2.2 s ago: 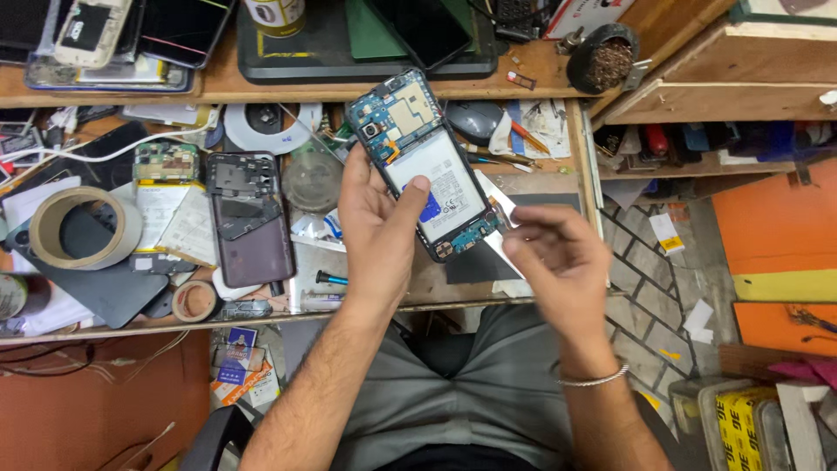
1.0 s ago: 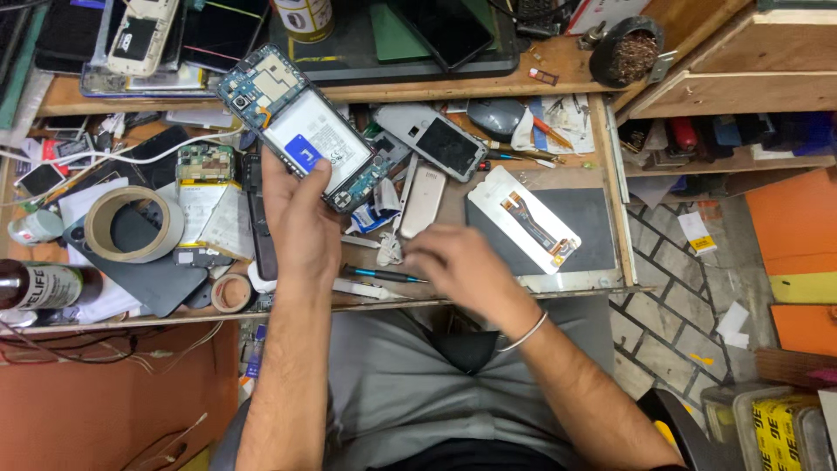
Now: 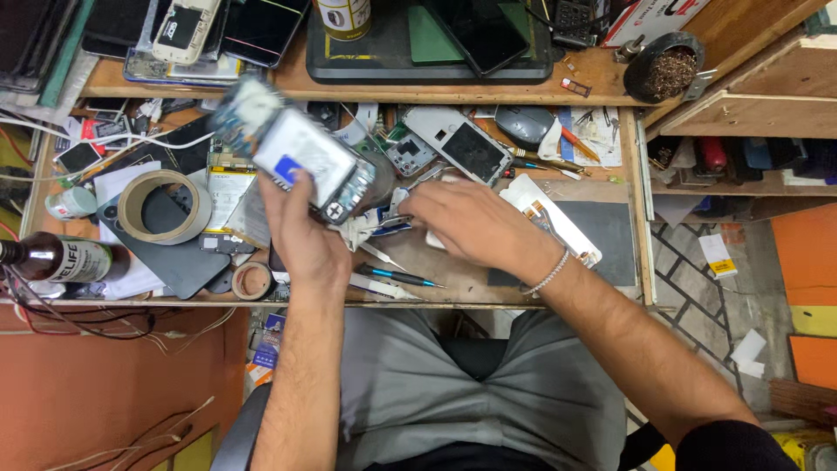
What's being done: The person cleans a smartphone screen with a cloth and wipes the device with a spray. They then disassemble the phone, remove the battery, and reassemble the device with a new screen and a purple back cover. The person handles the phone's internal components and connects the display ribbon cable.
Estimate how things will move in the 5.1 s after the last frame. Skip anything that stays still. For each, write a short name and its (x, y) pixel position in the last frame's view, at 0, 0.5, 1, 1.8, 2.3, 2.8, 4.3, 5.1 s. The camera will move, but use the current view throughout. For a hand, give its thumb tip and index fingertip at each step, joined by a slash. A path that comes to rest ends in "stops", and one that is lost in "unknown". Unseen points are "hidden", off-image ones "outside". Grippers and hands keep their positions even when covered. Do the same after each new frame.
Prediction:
opened smartphone chassis with battery: (293, 149) (287, 141) (412, 153) (463, 152) (468, 151) (470, 169) (415, 169) (446, 176)
metal tweezers: hidden (490, 241) (524, 293) (617, 248) (593, 235) (605, 214) (458, 240) (475, 265)
crumpled white cloth: (356, 232) (348, 224) (339, 215) stops
left hand: (305, 174)/(278, 137) (298, 168)/(274, 140) (423, 196)/(398, 146) (486, 231)/(445, 144) (487, 233)/(455, 147) (490, 227)/(462, 157) (381, 166)/(433, 152) (417, 165)/(462, 138)
right hand: (429, 228)/(407, 211) (472, 251)/(466, 230) (540, 267)/(520, 229) (572, 240)/(557, 227) (570, 226)/(553, 223) (598, 202)/(571, 200) (465, 256)/(476, 238) (552, 265)/(576, 221)

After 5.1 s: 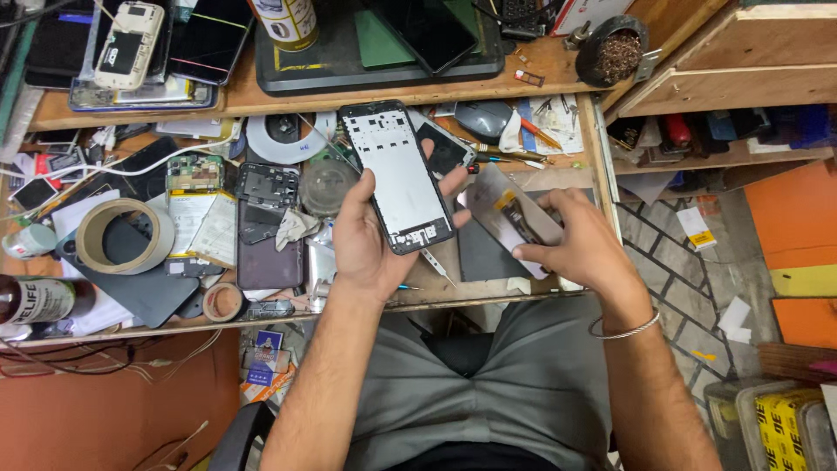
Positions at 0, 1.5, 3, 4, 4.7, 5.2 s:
opened smartphone chassis with battery: (398, 177) (427, 141) (443, 132) (450, 137) stops
replacement screen with ribbon cable: (513, 220) (591, 135) (513, 160) (498, 177) stops
left hand: (366, 169)/(410, 137) (446, 211)/(417, 132) (447, 182)/(434, 131) (454, 184)/(438, 128) stops
right hand: (519, 255)/(539, 209) (632, 204)/(613, 114) (530, 235)/(585, 119) (527, 240)/(584, 115) (525, 239)/(587, 114) (534, 234)/(592, 110)

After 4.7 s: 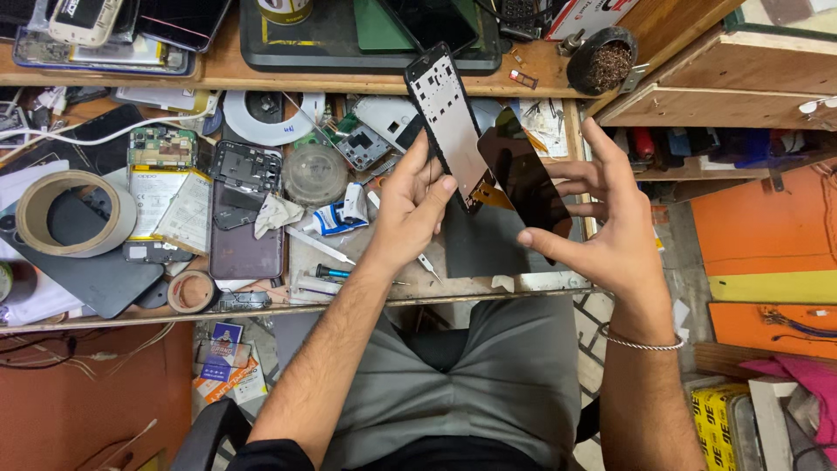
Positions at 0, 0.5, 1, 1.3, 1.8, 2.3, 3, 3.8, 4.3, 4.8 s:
opened smartphone chassis with battery: (449, 126) (450, 127) (452, 126) (452, 127) (451, 128) (453, 130) (454, 131) (453, 139) (457, 145) (455, 145)
replacement screen with ribbon cable: (524, 177) (525, 174) (524, 176) (523, 178) (521, 178) (525, 177) (510, 169) (479, 138) (466, 140) (465, 141)
left hand: (449, 180)/(431, 117) (451, 181)/(433, 117) (452, 181)/(432, 118) (453, 181)/(435, 118) (452, 182)/(438, 120) (454, 182)/(439, 122) stops
right hand: (519, 238)/(590, 118) (527, 234)/(593, 114) (526, 236)/(591, 115) (526, 237)/(589, 111) (533, 240)/(585, 105) (537, 236)/(584, 99) (514, 221)/(564, 113) (479, 186)/(511, 122) (469, 185)/(502, 118) (467, 186)/(499, 122)

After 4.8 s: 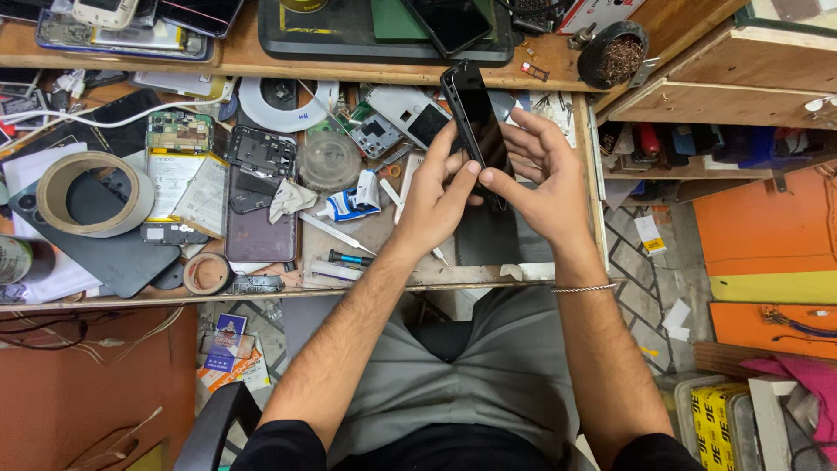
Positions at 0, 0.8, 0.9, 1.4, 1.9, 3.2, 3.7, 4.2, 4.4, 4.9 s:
opened smartphone chassis with battery: (471, 136) (466, 141) (465, 143) (462, 151) (461, 145) (425, 174) (431, 172) stops
replacement screen with ribbon cable: (480, 132) (466, 140) (465, 142) (462, 150) (461, 144) hidden hidden hidden hidden hidden
left hand: (473, 165)/(460, 116) (463, 162)/(455, 121) (466, 163)/(456, 122) (455, 158)/(452, 133) (452, 155)/(450, 128) (396, 139)/(444, 118) (404, 140)/(451, 108) (396, 138)/(454, 106) (369, 143)/(457, 106) (373, 139)/(456, 104)
right hand: (482, 176)/(514, 114) (507, 188)/(509, 154) (502, 189)/(507, 154) (497, 196)/(498, 166) (495, 194)/(501, 173) (459, 244)/(481, 206) (464, 245)/(480, 227) (469, 237)/(481, 226) (479, 230)/(486, 222) (486, 228)/(484, 221)

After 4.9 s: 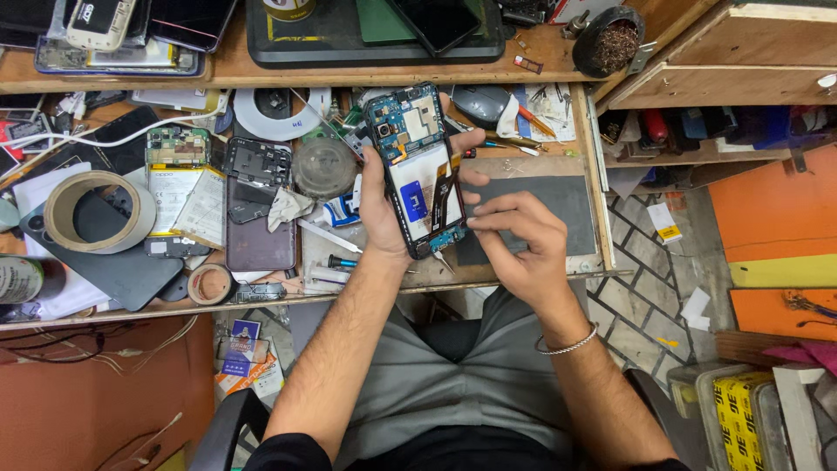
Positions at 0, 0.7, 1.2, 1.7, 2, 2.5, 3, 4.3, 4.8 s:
opened smartphone chassis with battery: (417, 170) (427, 169) (433, 162) (436, 158) (440, 159) (446, 164) (443, 163) (445, 160) (454, 156)
replacement screen with ribbon cable: hidden (421, 174) (428, 167) (432, 163) (436, 164) (443, 171) (442, 168) (444, 165) (456, 164)
left hand: (357, 145)/(441, 103) (393, 153)/(426, 122) (407, 143)/(424, 132) (406, 140)/(389, 105) (404, 139)/(391, 103) (388, 140)/(397, 119) (376, 145)/(409, 145) (373, 137)/(406, 135) (393, 165)/(397, 143)
right hand: (479, 227)/(476, 220) (449, 246)/(481, 179) (470, 234)/(499, 186) (489, 216)/(509, 180) (493, 217)/(517, 180) (506, 193)/(525, 172) (492, 186)/(513, 159) (503, 192)/(521, 154) (449, 177)/(513, 123)

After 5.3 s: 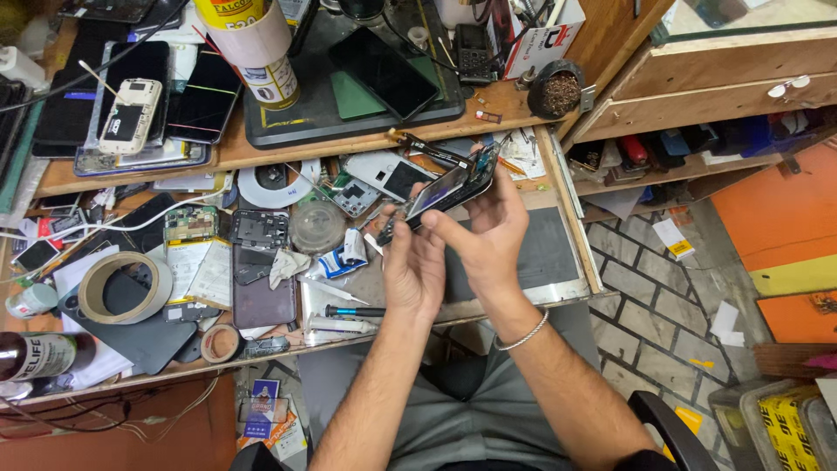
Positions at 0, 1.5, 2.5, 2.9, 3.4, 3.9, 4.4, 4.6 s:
opened smartphone chassis with battery: (438, 194) (456, 227) (453, 234) (461, 235) (475, 224) (476, 211) (429, 214) (442, 205)
replacement screen with ribbon cable: (442, 201) (471, 225) (460, 232) (468, 234) (482, 223) (481, 210) (432, 211) (444, 204)
left hand: (402, 227)/(394, 203) (465, 277)/(459, 181) (463, 284)/(459, 184) (469, 289)/(466, 188) (487, 273)/(465, 180) (493, 231)/(464, 144) (392, 225)/(402, 152) (404, 207)/(407, 166)
right hand: (427, 216)/(472, 148) (467, 271)/(468, 191) (463, 275)/(465, 197) (470, 279)/(476, 200) (480, 276)/(487, 205) (494, 265)/(493, 191) (499, 215)/(484, 200) (498, 224)/(490, 206)

